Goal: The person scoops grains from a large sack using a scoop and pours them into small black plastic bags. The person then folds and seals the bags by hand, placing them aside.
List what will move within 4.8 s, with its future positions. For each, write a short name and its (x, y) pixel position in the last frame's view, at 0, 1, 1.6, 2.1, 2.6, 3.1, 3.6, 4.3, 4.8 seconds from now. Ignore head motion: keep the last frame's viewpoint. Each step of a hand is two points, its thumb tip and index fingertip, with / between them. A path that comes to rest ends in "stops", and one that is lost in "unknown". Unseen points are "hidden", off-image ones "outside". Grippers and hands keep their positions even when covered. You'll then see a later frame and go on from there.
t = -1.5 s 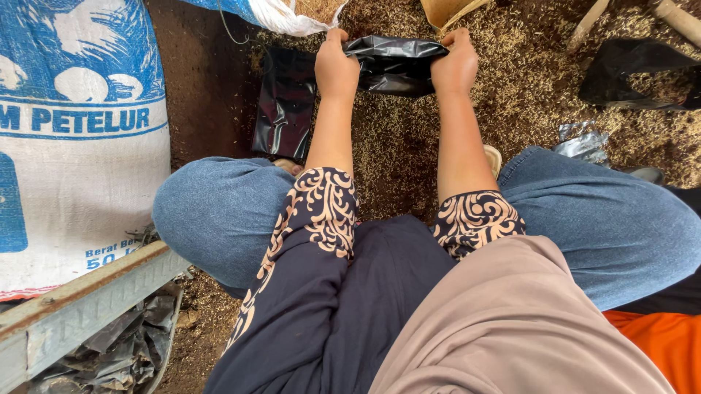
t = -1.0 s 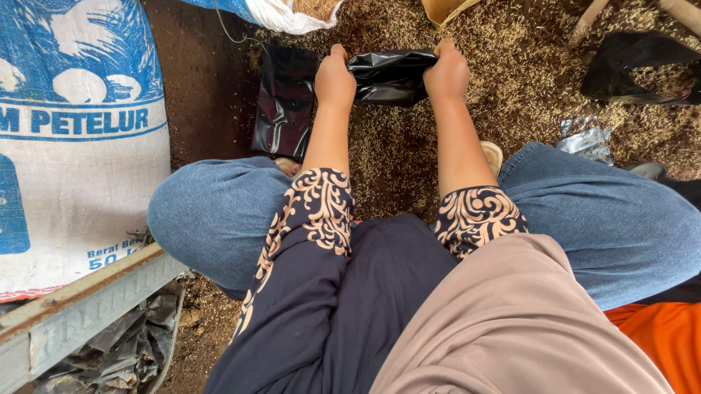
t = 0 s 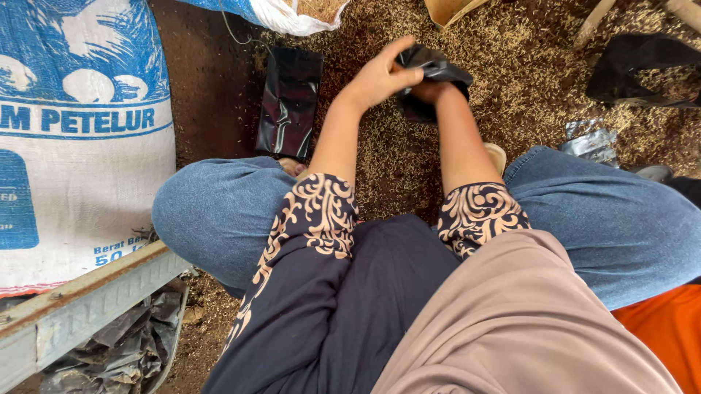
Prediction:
black plastic bag: (432, 74) (412, 53) (427, 58) (388, 40) (408, 39) (410, 38) (404, 52) (407, 52) (401, 82)
left hand: (405, 70)/(405, 46) (368, 62)/(355, 24) (396, 45)/(380, 33) (365, 62)/(364, 58) (369, 33)/(369, 47) (379, 33)/(376, 48) (368, 33)/(358, 42) (369, 59)/(356, 49) (369, 66)/(370, 54)
right hand: (402, 85)/(401, 81) (438, 29)/(424, 31) (388, 68)/(385, 63) (464, 36)/(425, 34) (416, 47)/(411, 37) (401, 40)/(394, 39) (421, 31)/(403, 34) (427, 28)/(416, 33) (380, 83)/(381, 74)

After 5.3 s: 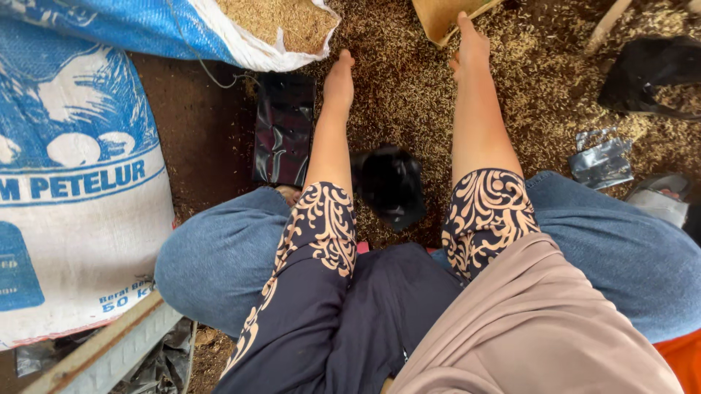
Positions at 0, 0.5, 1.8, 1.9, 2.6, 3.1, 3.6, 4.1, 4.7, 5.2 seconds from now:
black plastic bag: (391, 186) (391, 186) (388, 216) (393, 218) (398, 181) (374, 107) (393, 118) (364, 131) (384, 133) (402, 116)
yellow plastic scoop: (447, 15) (495, 27) (435, 73) (428, 77) (442, 91) (445, 133) (438, 132) (379, 129) (485, 96) (467, 75)
left hand: (345, 51)/(351, 59) (363, 57)/(336, 47) (409, 201)/(414, 160) (393, 202)/(409, 161) (381, 144)/(382, 141) (348, 100)/(347, 111) (381, 120)/(376, 130) (360, 146)/(318, 113) (343, 131)/(347, 144) (381, 75)/(345, 57)
right hand: (462, 20)/(479, 31) (518, 41)/(541, 5) (459, 69)/(468, 69) (453, 73)/(457, 77) (484, 55)/(485, 58) (467, 103)/(480, 93) (439, 112)/(479, 105) (384, 134)/(411, 77) (505, 100)/(537, 69) (473, 89)/(496, 78)

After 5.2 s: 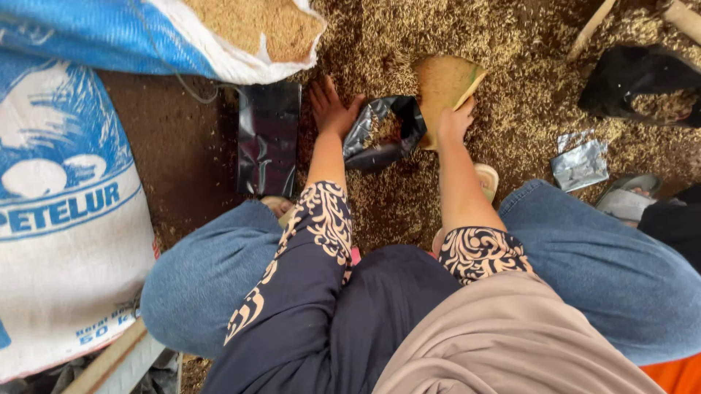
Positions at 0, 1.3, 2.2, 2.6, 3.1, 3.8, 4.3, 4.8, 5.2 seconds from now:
black plastic bag: (383, 132) (385, 140) (388, 99) (407, 85) (404, 86) (371, 122) (359, 145) (357, 133) (355, 137)
yellow plastic scoop: (447, 93) (447, 57) (475, 73) (507, 60) (482, 38) (426, 114) (364, 97) (442, 60) (454, 54)
left hand: (361, 92)/(323, 74) (385, 107)/(386, 76) (382, 99)/(354, 87) (416, 47)/(403, 41) (398, 33)/(397, 34) (376, 95)/(373, 100) (333, 130)/(330, 129) (343, 154)/(325, 155) (318, 147)/(314, 147)
right hand: (453, 105)/(475, 94) (459, 60)/(475, 56) (500, 78)/(500, 81) (533, 64)/(528, 75) (507, 34)/(513, 40) (442, 116)/(451, 106) (364, 145)/(398, 84) (401, 98)/(430, 90) (384, 122)/(383, 119)

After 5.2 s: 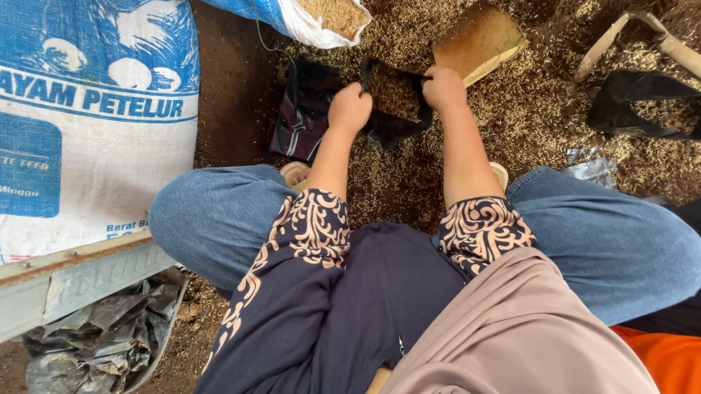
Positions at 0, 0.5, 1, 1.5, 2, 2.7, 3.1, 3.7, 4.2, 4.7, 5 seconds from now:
black plastic bag: (394, 102) (411, 91) (424, 68) (441, 79) (429, 78) (431, 75) (436, 69) (442, 61) (443, 63) (422, 81) (430, 70)
left hand: (366, 92)/(361, 95) (378, 81)/(365, 85) (412, 85)/(408, 90) (416, 83)/(418, 86) (390, 95)/(387, 88) (389, 75)/(386, 64) (392, 68)/(390, 63) (438, 30)/(427, 35) (430, 26)/(422, 28) (392, 113)/(384, 91) (411, 76)/(400, 40)
right hand: (426, 81)/(424, 81) (444, 78)/(453, 68) (408, 92)/(404, 93) (424, 71)/(418, 80) (413, 48)/(403, 64) (418, 71)/(429, 80) (455, 52)/(435, 59) (446, 54)/(438, 61) (471, 69)/(477, 71) (455, 61)/(463, 53) (458, 79)/(475, 65)

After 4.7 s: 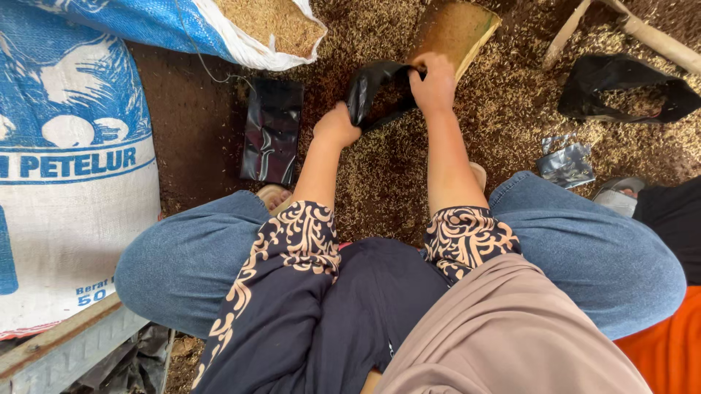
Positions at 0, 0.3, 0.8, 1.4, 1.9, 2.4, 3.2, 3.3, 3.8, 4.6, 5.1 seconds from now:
black plastic bag: (381, 94) (388, 82) (398, 76) (400, 90) (397, 88) (410, 81) (391, 77) (389, 79) (366, 90) (393, 69) (393, 69)
yellow plastic scoop: (457, 38) (457, 38) (457, 38) (457, 38) (457, 38) (457, 38) (457, 38) (457, 38) (457, 38) (466, 33) (477, 21)
left hand: (355, 130)/(344, 108) (368, 92)/(351, 57) (394, 94)/(394, 95) (380, 57)/(375, 60) (359, 63)/(345, 57) (381, 68)/(380, 65) (373, 52)/(367, 43) (374, 48)/(367, 46) (336, 56)/(329, 61) (365, 5)/(360, 8) (350, 4)/outside
right hand: (411, 70)/(418, 61) (418, 87)/(434, 70) (393, 105)/(396, 94) (386, 104)/(391, 82) (401, 107)/(400, 83) (380, 102)/(385, 89) (417, 63)/(429, 58) (417, 78)/(437, 78) (406, 77)/(406, 83) (465, 41)/(505, 36) (489, 37)/outside

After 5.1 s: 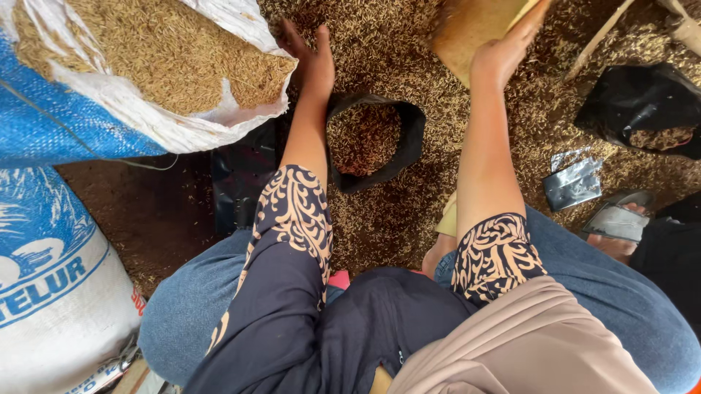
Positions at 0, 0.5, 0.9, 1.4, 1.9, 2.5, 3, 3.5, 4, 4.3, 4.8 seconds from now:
black plastic bag: (372, 141) (372, 141) (372, 141) (370, 137) (362, 134) (368, 148) (349, 180) (352, 169) (352, 172) (351, 170) (370, 154)
yellow plastic scoop: (482, 33) (464, 35) (468, 37) (472, 77) (409, 139) (432, 128) stops
left hand: (322, 28)/(284, 19) (431, 25)/outside (416, 52)/(408, 27) (358, 101)/(348, 90) (346, 79)/(337, 86) (340, 114)/(324, 114) (297, 152)/(293, 157) (310, 160)/(306, 161) (310, 154)/(305, 157) (315, 155)/(310, 154) (326, 145)/(320, 150)
right hand: (497, 53)/(551, 1) (475, 51)/(512, 3) (472, 57)/(506, 33) (484, 88)/(517, 49) (385, 136)/(454, 92) (430, 103)/(449, 106) (402, 140)/(403, 144) (395, 148)/(411, 156) (401, 143)/(408, 145) (401, 147)/(405, 151) (429, 128)/(430, 134)

